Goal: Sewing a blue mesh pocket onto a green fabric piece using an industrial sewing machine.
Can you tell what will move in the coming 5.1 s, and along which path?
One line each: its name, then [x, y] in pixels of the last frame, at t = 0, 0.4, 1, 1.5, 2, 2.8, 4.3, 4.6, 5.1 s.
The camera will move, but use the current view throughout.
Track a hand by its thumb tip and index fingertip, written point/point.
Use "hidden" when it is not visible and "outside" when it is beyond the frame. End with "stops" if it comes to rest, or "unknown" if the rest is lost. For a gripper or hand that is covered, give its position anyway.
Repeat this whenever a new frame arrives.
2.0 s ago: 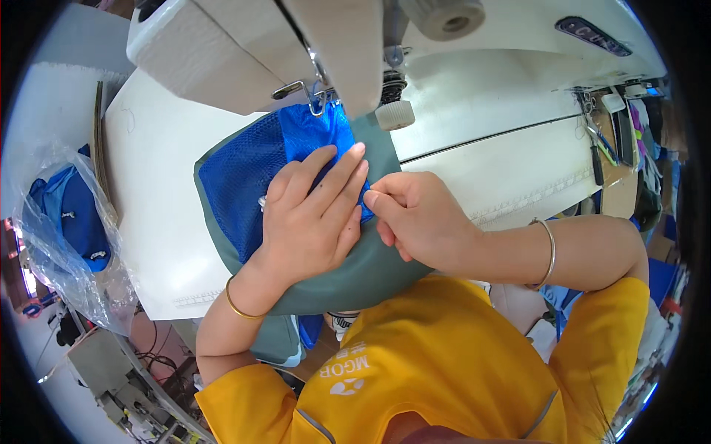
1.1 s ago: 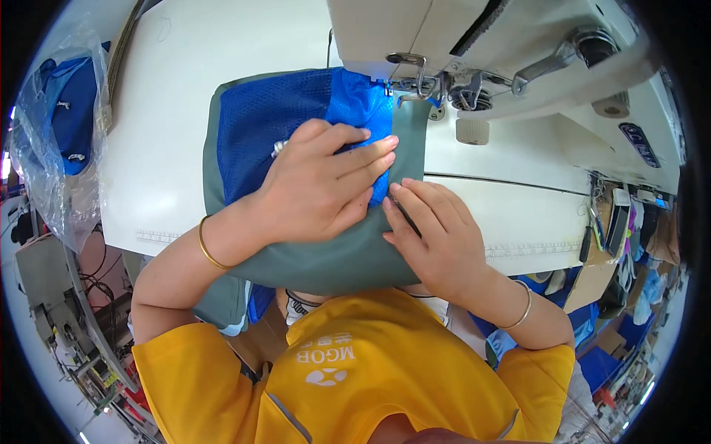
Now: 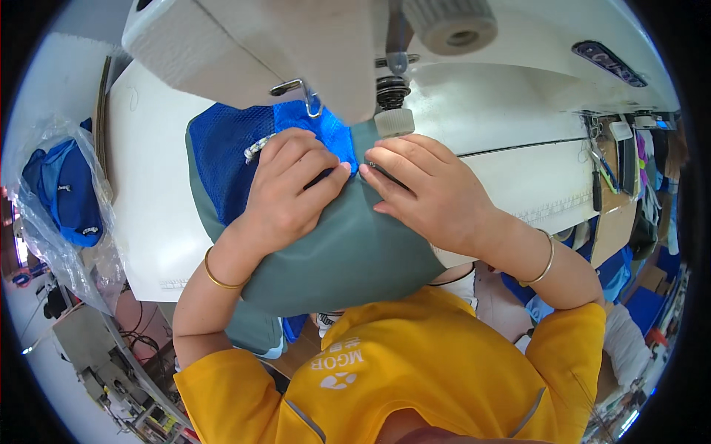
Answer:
green fabric panel with blue mesh pocket: [317, 205] [315, 205] [308, 191] [316, 191] [322, 193] [311, 177] [323, 175] [323, 173] [333, 174]
left hand: [333, 187]/[342, 169] [335, 189]/[345, 170] [335, 177]/[343, 162] [327, 164]/[331, 148] [317, 150]/[334, 134] [324, 140]/[334, 132] [327, 114]/[328, 106] [316, 108]/[313, 99] [322, 110]/[313, 102]
right hand: [389, 207]/[374, 169] [389, 212]/[372, 173] [395, 201]/[370, 166] [382, 179]/[371, 149] [378, 181]/[368, 150] [378, 174]/[358, 140] [397, 143]/[377, 128] [399, 142]/[393, 133] [388, 156]/[360, 132]

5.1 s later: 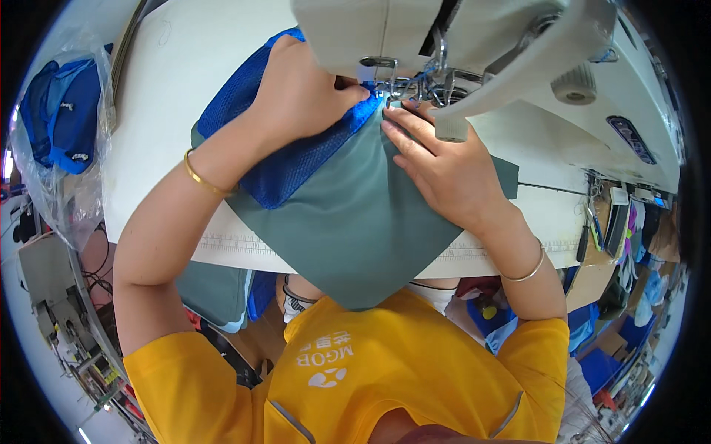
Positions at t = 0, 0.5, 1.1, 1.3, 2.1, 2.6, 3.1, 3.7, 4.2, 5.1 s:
green fabric panel with blue mesh pocket: [350, 161] [364, 162] [372, 159] [375, 159] [374, 160] [377, 143] [377, 138] [377, 144] [338, 117] [394, 253]
left hand: [357, 98]/[350, 87] [358, 90]/[347, 77] [361, 95]/[339, 83] [362, 91]/[342, 80] [364, 83]/[352, 68] [336, 57]/[340, 43] [357, 58]/[343, 47] [353, 81]/[332, 81] [298, 65]/[286, 60] [272, 216]/[268, 183]
right hand: [406, 159]/[388, 129] [419, 152]/[396, 123] [433, 135]/[407, 112] [437, 130]/[415, 110] [433, 142]/[439, 117] [434, 135]/[426, 108] [431, 137]/[423, 114] [457, 108]/[436, 88] [448, 125]/[428, 97] [470, 228]/[460, 205]

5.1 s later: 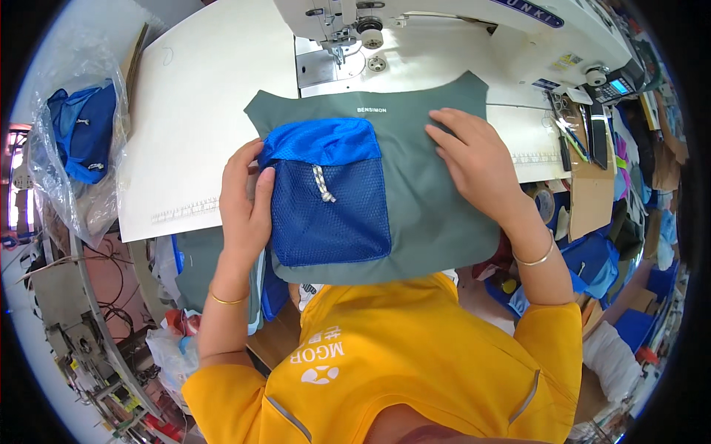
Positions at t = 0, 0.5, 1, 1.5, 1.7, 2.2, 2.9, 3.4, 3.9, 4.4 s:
green fabric panel with blue mesh pocket: [380, 183] [382, 183] [382, 181] [379, 174] [364, 177] [376, 197] [364, 194] [362, 191] [301, 185] [307, 144]
left hand: [270, 169]/[264, 144] [287, 182]/[268, 152] [279, 234]/[296, 222] [272, 212]/[291, 203] [258, 186]/[281, 193] [263, 193]/[286, 192] [281, 259]/[274, 217] [267, 265]/[269, 232] [293, 161]/[300, 130] [286, 117]/[296, 85]
right hand: [445, 153]/[427, 132] [349, 168]/[346, 153] [393, 170]/[389, 162] [414, 173]/[413, 166] [400, 177]/[395, 173] [351, 177]/[344, 155] [397, 180]/[383, 141] [396, 180]/[383, 141] [312, 203]/[303, 161] [400, 173]/[404, 140]

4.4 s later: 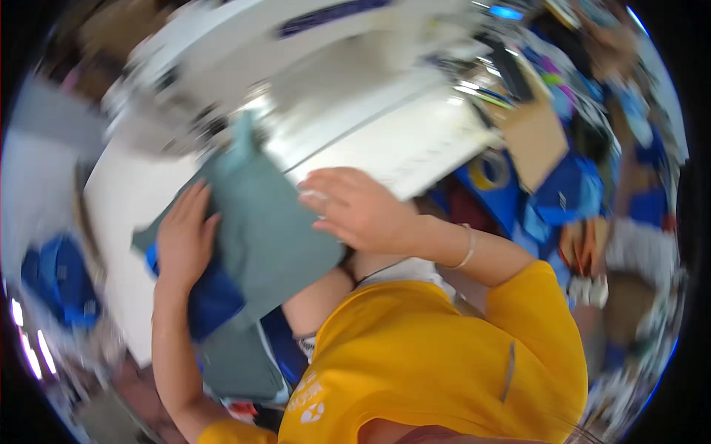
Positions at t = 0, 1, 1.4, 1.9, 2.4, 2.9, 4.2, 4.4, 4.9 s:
green fabric panel with blue mesh pocket: [244, 228] [229, 241] stops
blue mesh pocket with white cord: [569, 191] [583, 186] [445, 161] [280, 323] [300, 325] [305, 344] [302, 336] [297, 342] [307, 345]
left hand: [209, 222]/[203, 190] [235, 276]/[234, 247] [294, 308]/[254, 241] [242, 352]/[222, 317] [264, 331]/[247, 305] [285, 346]/[258, 307] [274, 343]/[257, 326] [269, 349]/[259, 331] [295, 351]/[289, 343]
right hand: [320, 228]/[306, 198] [583, 201]/[582, 205] [514, 195]/[520, 148] [326, 289]/[279, 252] [300, 305]/[286, 291] [318, 337]/[277, 318] [335, 349]/[320, 329] [333, 346]/[321, 325] [332, 352]/[320, 331]

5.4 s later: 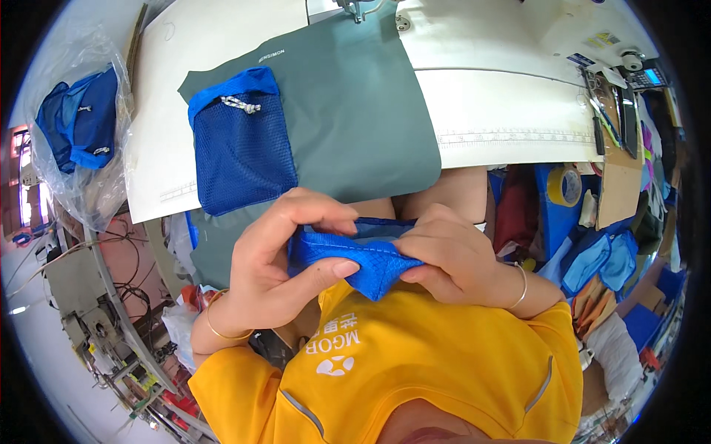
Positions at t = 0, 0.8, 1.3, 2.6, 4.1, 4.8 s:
blue mesh pocket with white cord: [355, 255] [340, 263] [344, 247] [344, 237] [356, 238] [340, 149]
left hand: [359, 264]/[354, 230] [328, 255]/[333, 232] [323, 258]/[327, 208] [347, 259]/[346, 244] [307, 211]/[306, 211] [330, 40]/[316, 48]
right hand: [389, 279]/[390, 247] [374, 283]/[384, 259] [379, 274]/[394, 254] [369, 271]/[384, 251] [369, 268]/[376, 227] [362, 146]/[367, 159]

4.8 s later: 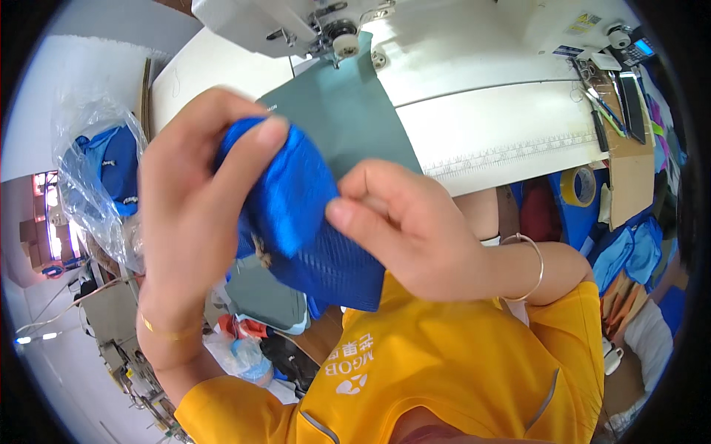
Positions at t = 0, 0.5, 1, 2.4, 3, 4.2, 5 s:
green fabric panel with blue mesh pocket: [331, 139] [331, 139] [312, 129] [335, 116] [317, 127] [271, 129] [288, 112]
blue mesh pocket with white cord: [311, 222] [314, 223] [314, 194] [318, 183] [318, 179] [297, 159] [288, 144]
left hand: [282, 130]/[275, 135] [324, 138]/[322, 131] [336, 106]/[330, 101] [342, 141]/[347, 113] [344, 144]/[350, 116] [328, 107]/[332, 89] [328, 177]/[327, 147]
right hand: [331, 214]/[343, 219] [354, 180]/[365, 187] [359, 146]/[372, 152] [357, 147]/[367, 159] [392, 167]/[376, 133] [371, 136]/[370, 102] [349, 101]/[358, 105]

